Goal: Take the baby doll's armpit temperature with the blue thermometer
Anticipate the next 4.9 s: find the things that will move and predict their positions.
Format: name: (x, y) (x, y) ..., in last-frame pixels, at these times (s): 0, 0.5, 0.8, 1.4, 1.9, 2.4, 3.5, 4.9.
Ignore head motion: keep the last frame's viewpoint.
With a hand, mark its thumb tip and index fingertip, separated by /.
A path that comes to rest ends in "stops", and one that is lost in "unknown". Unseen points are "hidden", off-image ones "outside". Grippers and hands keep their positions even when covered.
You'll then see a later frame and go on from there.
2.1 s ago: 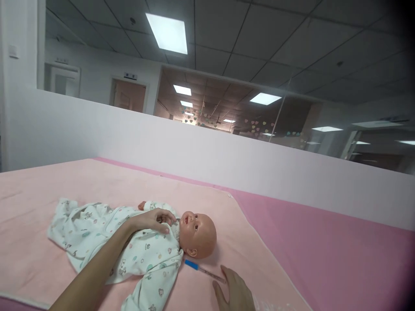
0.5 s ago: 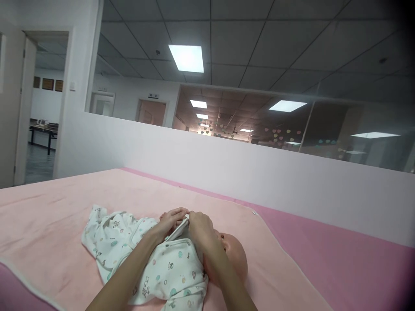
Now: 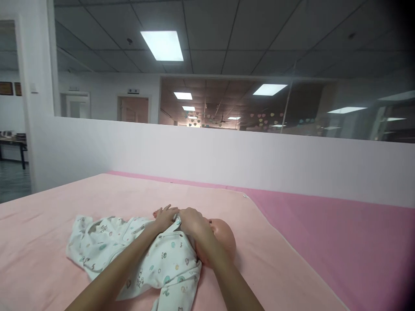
left hand: (176, 221)/(183, 213) (175, 215)/(179, 212) (175, 211)/(179, 210) (178, 217)/(175, 224) (180, 219)/(177, 221) stops
right hand: (186, 223)/(181, 221) (180, 225)/(176, 223) (178, 219)/(174, 216) (187, 241)/(188, 246) (208, 218)/(203, 221) (220, 216)/(211, 222) (231, 231)/(231, 232) (230, 222)/(227, 218)

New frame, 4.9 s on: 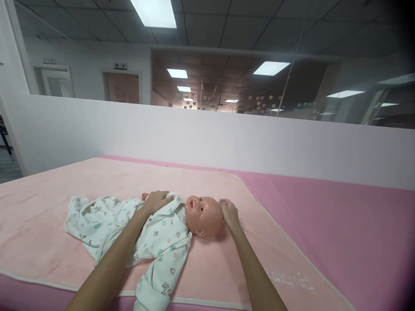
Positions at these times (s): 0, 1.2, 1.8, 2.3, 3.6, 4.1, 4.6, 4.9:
right hand: (219, 200)/(217, 196) (212, 195)/(205, 198) (213, 196)/(204, 203) (218, 198)/(216, 199) (212, 195)/(203, 201) (216, 209)/(215, 207) (211, 195)/(203, 199) (210, 196)/(202, 197)

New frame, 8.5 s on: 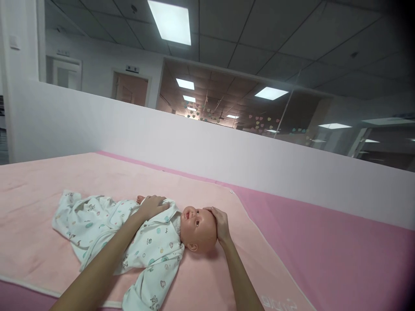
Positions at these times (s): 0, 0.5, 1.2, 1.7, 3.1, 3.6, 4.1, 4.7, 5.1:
right hand: (211, 207)/(204, 212) (209, 208)/(197, 212) (208, 207)/(202, 209) (207, 212)/(196, 216) unknown

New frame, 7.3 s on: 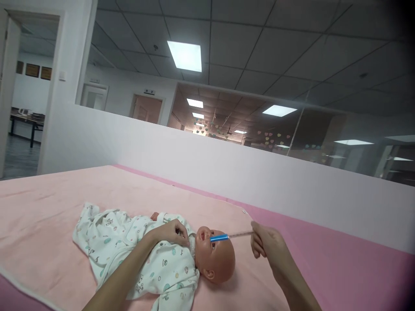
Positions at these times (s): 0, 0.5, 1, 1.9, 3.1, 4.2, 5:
blue-capped thermometer: (231, 236) hidden hidden (218, 300) stops
left hand: (189, 246)/(189, 245) (190, 237)/(191, 239) (189, 238)/(186, 238) (181, 235)/(183, 233) (180, 242)/(188, 234) (176, 247)/(187, 240) (179, 248)/(186, 238)

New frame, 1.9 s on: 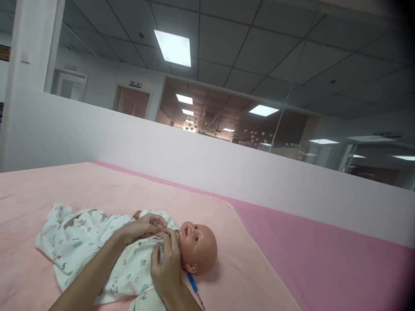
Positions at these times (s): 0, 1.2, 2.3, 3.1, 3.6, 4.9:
left hand: (162, 231)/(165, 229) (161, 238)/(170, 230) (156, 243)/(169, 236) stops
right hand: (160, 246)/(154, 236) (162, 244)/(151, 238) (164, 242)/(156, 228) (164, 241)/(157, 228) (166, 241)/(158, 229) (147, 235)/(148, 225)

